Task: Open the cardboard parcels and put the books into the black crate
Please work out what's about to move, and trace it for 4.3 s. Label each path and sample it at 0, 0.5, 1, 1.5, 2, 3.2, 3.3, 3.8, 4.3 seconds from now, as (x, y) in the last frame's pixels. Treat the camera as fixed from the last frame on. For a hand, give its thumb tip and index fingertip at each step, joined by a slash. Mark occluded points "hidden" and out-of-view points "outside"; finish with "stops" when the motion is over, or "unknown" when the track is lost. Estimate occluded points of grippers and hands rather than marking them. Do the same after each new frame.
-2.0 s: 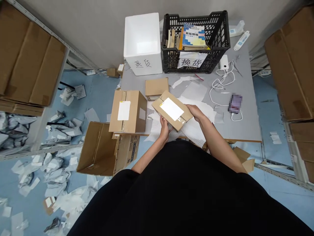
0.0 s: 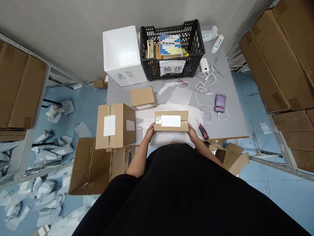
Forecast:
left hand: (156, 127)/(156, 122) (154, 127)/(156, 127) (157, 124)/(157, 131) (156, 130)/(158, 129) (158, 133)/(156, 125) (154, 122)/(156, 128) (153, 123)/(156, 128) (154, 132)/(155, 126) (155, 133)/(156, 125)

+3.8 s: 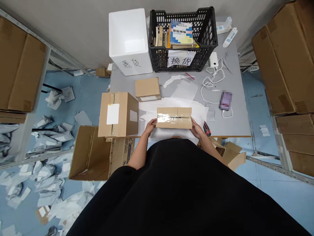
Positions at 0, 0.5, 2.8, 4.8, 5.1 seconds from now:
red and black utility knife: (207, 128) (207, 128) hidden (207, 113) (175, 119)
left hand: (157, 125)/(158, 119) (159, 126)/(160, 117) (162, 116)/(162, 124) (169, 124)/(162, 116) (169, 125)/(162, 115)
right hand: (190, 122)/(189, 116) (188, 122)/(184, 119) (193, 116)/(195, 118) (207, 119)/(207, 115) (178, 122)/(175, 118)

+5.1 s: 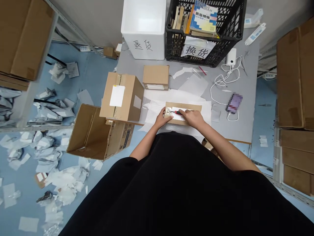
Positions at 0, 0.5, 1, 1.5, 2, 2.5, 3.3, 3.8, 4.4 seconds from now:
red and black utility knife: (180, 113) (171, 113) (175, 113) (193, 115) (210, 119) (218, 120) (224, 123) (223, 127) (209, 119)
left hand: (173, 117)/(167, 107) (173, 117)/(167, 106) (172, 117)/(166, 107) (172, 116)/(167, 107) (171, 116)/(167, 108) (171, 116)/(167, 108) (185, 125)/(182, 107) (185, 125)/(182, 106) (179, 110)/(174, 100)
right hand: (182, 116)/(180, 112) (180, 115)/(176, 111) (182, 115)/(179, 112) (199, 118)/(194, 114) (214, 123)/(208, 118) (218, 124)/(214, 120) (208, 124)/(206, 116) (208, 131)/(205, 123) (203, 124)/(203, 123)

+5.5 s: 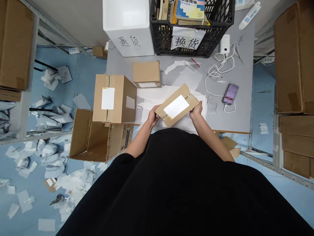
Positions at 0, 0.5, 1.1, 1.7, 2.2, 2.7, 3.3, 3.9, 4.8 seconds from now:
left hand: (159, 106)/(161, 106) (165, 118)/(164, 117) (162, 112)/(161, 114) (167, 90)/(172, 94) (157, 103)/(157, 105) (155, 115)/(155, 116) (157, 107)/(155, 104) (178, 117)/(169, 101) (179, 120)/(169, 101)
right hand: (202, 98)/(191, 98) (186, 85)/(181, 92) (186, 117)/(185, 110) (179, 129)/(180, 120) (192, 111)/(192, 110) (188, 100)/(186, 100) (195, 118)/(197, 115) (194, 113)/(195, 112) (196, 115)/(195, 107)

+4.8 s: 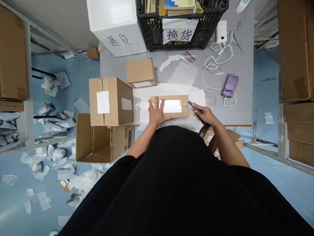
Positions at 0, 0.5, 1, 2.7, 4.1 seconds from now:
red and black utility knife: (197, 112) (196, 115) (197, 117) (189, 113) (189, 113)
right hand: (192, 113)/(192, 104) (193, 114)/(191, 106) (194, 118)/(191, 111) (184, 109)/(183, 104) (185, 115)/(183, 110)

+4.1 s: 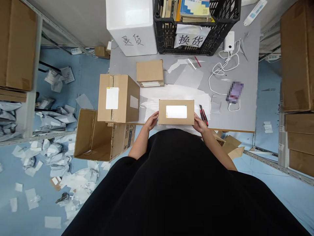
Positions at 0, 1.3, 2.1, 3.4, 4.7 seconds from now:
small taped cardboard parcel with white labels: (176, 112) (179, 105) stops
red and black utility knife: (204, 116) (204, 116) (204, 109) (153, 105) (225, 108)
left hand: (160, 116)/(161, 112) (159, 105)/(165, 108) (168, 111)/(162, 101) (167, 111)/(161, 98) (169, 110)/(163, 96)
right hand: (192, 116)/(189, 112) (198, 112)/(196, 112) (206, 116)/(209, 112) (181, 105)/(177, 103) (213, 114)/(207, 109)

